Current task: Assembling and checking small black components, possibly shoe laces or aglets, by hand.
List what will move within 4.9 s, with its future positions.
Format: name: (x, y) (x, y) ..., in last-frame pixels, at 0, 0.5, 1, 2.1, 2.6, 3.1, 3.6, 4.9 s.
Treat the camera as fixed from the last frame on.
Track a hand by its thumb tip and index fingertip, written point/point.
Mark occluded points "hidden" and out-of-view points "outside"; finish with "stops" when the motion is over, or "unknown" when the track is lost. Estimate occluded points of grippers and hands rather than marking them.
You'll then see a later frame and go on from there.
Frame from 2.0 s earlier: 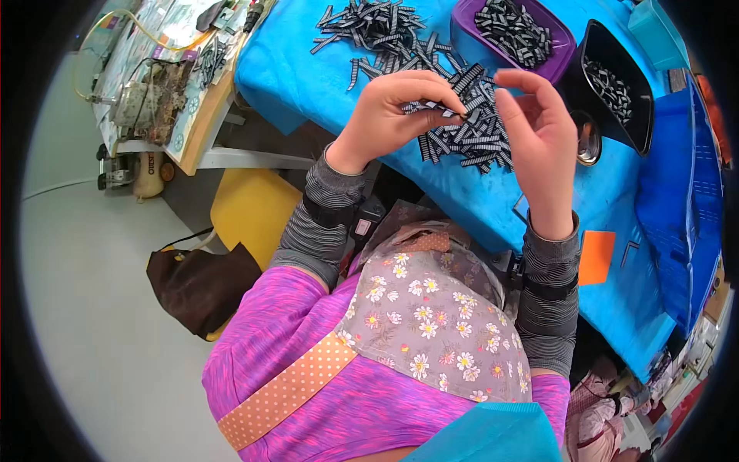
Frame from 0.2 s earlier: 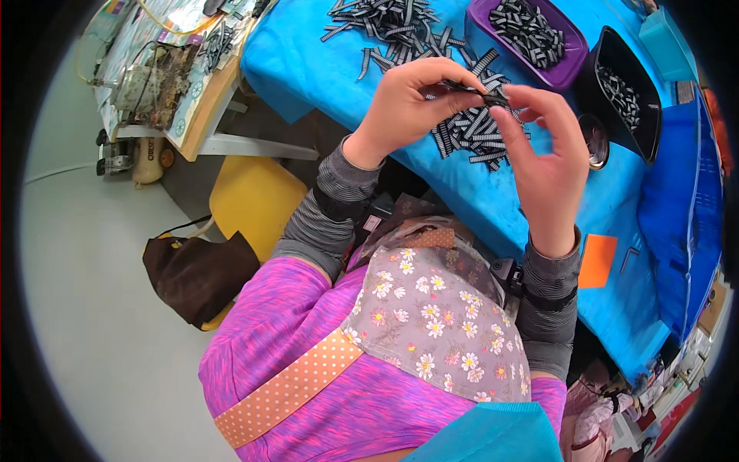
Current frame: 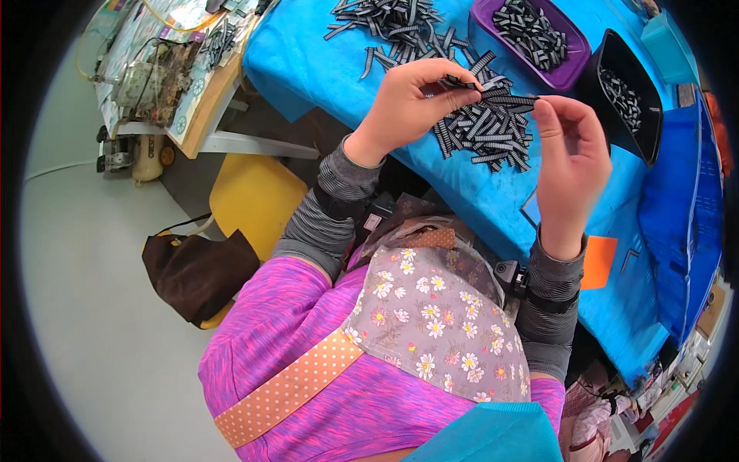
bunch of black striped ribbon strips: (476, 90) (486, 97) (486, 100) (491, 97) (468, 72) (473, 72) (475, 80) hidden
left hand: (469, 100)/(474, 86) (484, 114)/(494, 96) (491, 116)/(491, 102) (495, 110)/(502, 101) (474, 62)/(487, 67) (469, 50)/(490, 62) (461, 33)/(496, 48) (460, 130)/(459, 120)
right hand: (531, 104)/(535, 103) (533, 100)/(537, 100) (526, 102)/(531, 92) (524, 96)/(527, 83) (528, 109)/(530, 106) (525, 112)/(530, 113) (523, 118)/(526, 116) (509, 152)/(520, 153)

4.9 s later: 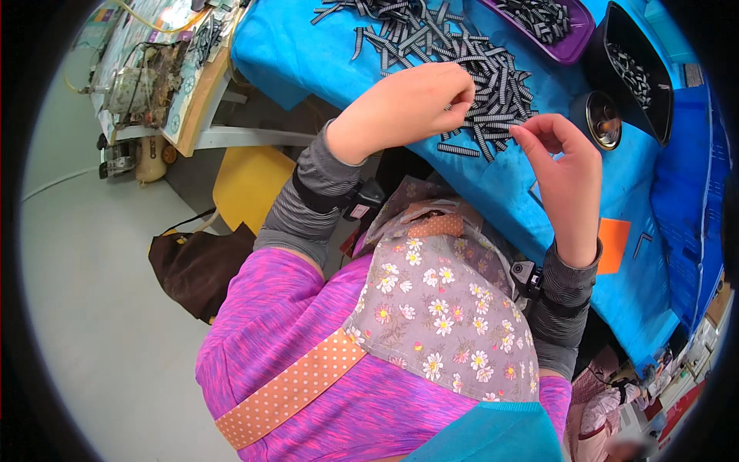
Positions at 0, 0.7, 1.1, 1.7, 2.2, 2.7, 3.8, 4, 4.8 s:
pile of black striped ribbon strips: (494, 98) (494, 98) (494, 98) (494, 98) (474, 71) (482, 79) (495, 87) stops
left hand: (461, 108)/(459, 98) (467, 116)/(467, 109) (444, 92)/(439, 86) (301, 116)/(300, 108) (373, 56)/(373, 33) (404, 49)/(390, 32) (442, 37)/(434, 15) (437, 41)/(424, 17) (454, 14)/(442, 12)
right hand: (515, 130)/(526, 131) (499, 122)/(511, 121) (505, 124)/(516, 123) (417, 145)/(406, 129) (425, 125)/(430, 93) (467, 134)/(476, 98) (509, 134)/(514, 131) (499, 143)/(505, 138) (502, 152)/(508, 140)

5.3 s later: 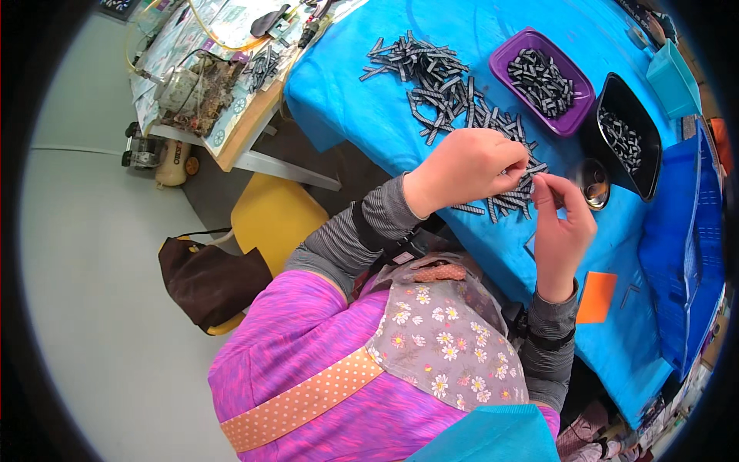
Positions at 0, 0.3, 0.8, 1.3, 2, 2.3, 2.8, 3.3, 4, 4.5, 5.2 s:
black striped ribbon strip: hidden hidden hidden hidden hidden (442, 86) (517, 134) (531, 170) hidden hidden hidden
left hand: (514, 174)/(515, 166) (527, 189)/(540, 161) (501, 138)/(509, 117) (463, 100)/(467, 95) (490, 147)/(490, 137) (437, 87)/(431, 83) (498, 135)/(497, 130) (517, 170)/(523, 169) (422, 99)/(414, 84) (453, 125)/(456, 118) (425, 110)/(429, 100)
right hand: (535, 180)/(538, 177) (544, 176)/(546, 174) (554, 187)/(562, 173) (523, 187)/(532, 166) (523, 185)/(529, 176) (519, 183)/(538, 161) (529, 166)/(530, 162) (522, 177)/(533, 182) (524, 187)/(530, 168) (501, 181)/(509, 161) (510, 181)/(519, 161)

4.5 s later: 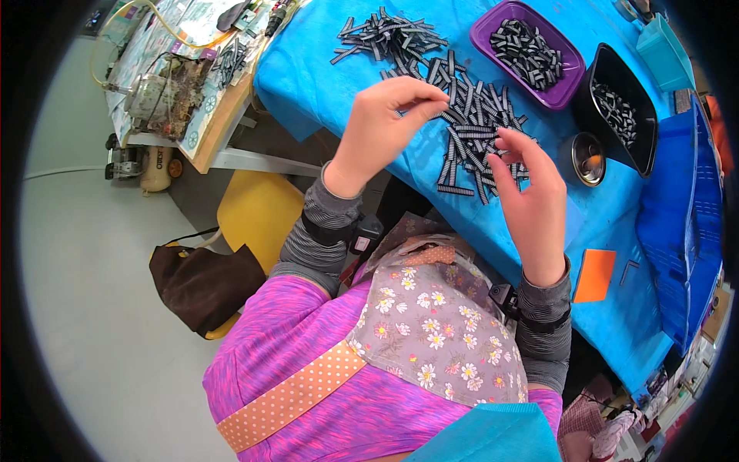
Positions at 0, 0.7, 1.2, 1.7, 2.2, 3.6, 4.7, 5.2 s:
black striped ribbon strip: hidden (411, 86) (490, 113) (518, 137) (510, 172) (508, 164) (497, 188) (510, 172)
left hand: (435, 104)/(437, 97) (404, 90)/(408, 79) (464, 119)/(469, 108) (494, 150)/(501, 126) (488, 174)/(499, 159) (476, 157)/(479, 146) (486, 180)/(488, 186) (480, 151)/(476, 149)
right hand: (490, 161)/(498, 140) (501, 160)/(509, 139) (494, 147)/(503, 133) (528, 142)/(532, 140) (509, 174)/(519, 171) (507, 174)/(521, 155) (500, 191)/(515, 177) (524, 189)/(531, 182)

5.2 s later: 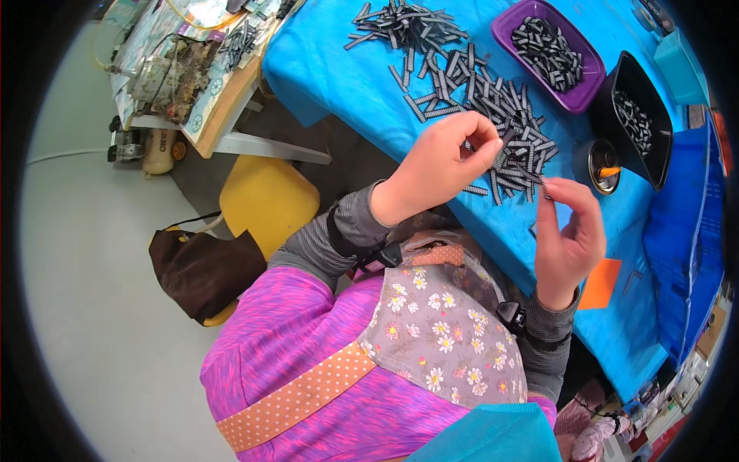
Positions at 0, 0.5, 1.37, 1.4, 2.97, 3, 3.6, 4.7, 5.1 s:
bunch of black striped ribbon strips: hidden (421, 27) outside outside (495, 82) (497, 83) (508, 98) (516, 113) (523, 117)
left hand: (497, 150)/(493, 148) (422, 31)/(422, 17) (416, 4)/outside (424, 8)/outside (493, 82)/(499, 76) (493, 83)/(500, 77) (500, 96)/(510, 89) (523, 114)/(520, 101) (519, 121)/(521, 106)
right hand: (540, 193)/(549, 187) (536, 179)/(540, 165) (524, 178)/(528, 168) (522, 174)/(527, 164) (557, 143)/(557, 146) (558, 144)/(558, 147) (538, 138)/(538, 139) (543, 141)/(547, 141) (556, 146)/(558, 148)

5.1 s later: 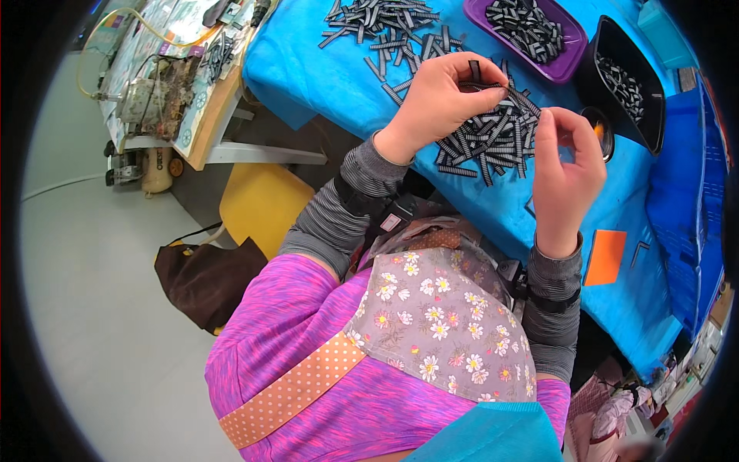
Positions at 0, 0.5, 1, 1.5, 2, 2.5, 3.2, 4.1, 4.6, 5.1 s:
pile of black striped ribbon strips: (488, 136) (488, 136) (492, 120) (480, 114) stops
bunch of black striped ribbon strips: (503, 91) (482, 80) hidden hidden hidden hidden hidden hidden hidden hidden
bunch of black striped ribbon strips: hidden hidden hidden hidden (408, 25) (416, 27) (482, 82) (501, 97) (518, 119) hidden
left hand: (501, 96)/(501, 80) (468, 48)/(493, 52) (429, 59)/(440, 52) (331, 40)/(324, 29) (421, 37)/(403, 16) (413, 28)/(412, 22) (475, 75)/(479, 69) (490, 95)/(492, 84) (501, 122)/(501, 116) (412, 56)/(398, 36)
right hand: (542, 117)/(544, 119) (538, 119)/(543, 107) (471, 177)/(472, 154) (516, 135)/(519, 113) (503, 144)/(504, 124) (500, 143)/(503, 124) (527, 124)/(528, 114) (520, 122)/(523, 113) (531, 122)/(535, 117) (514, 133)/(521, 114)

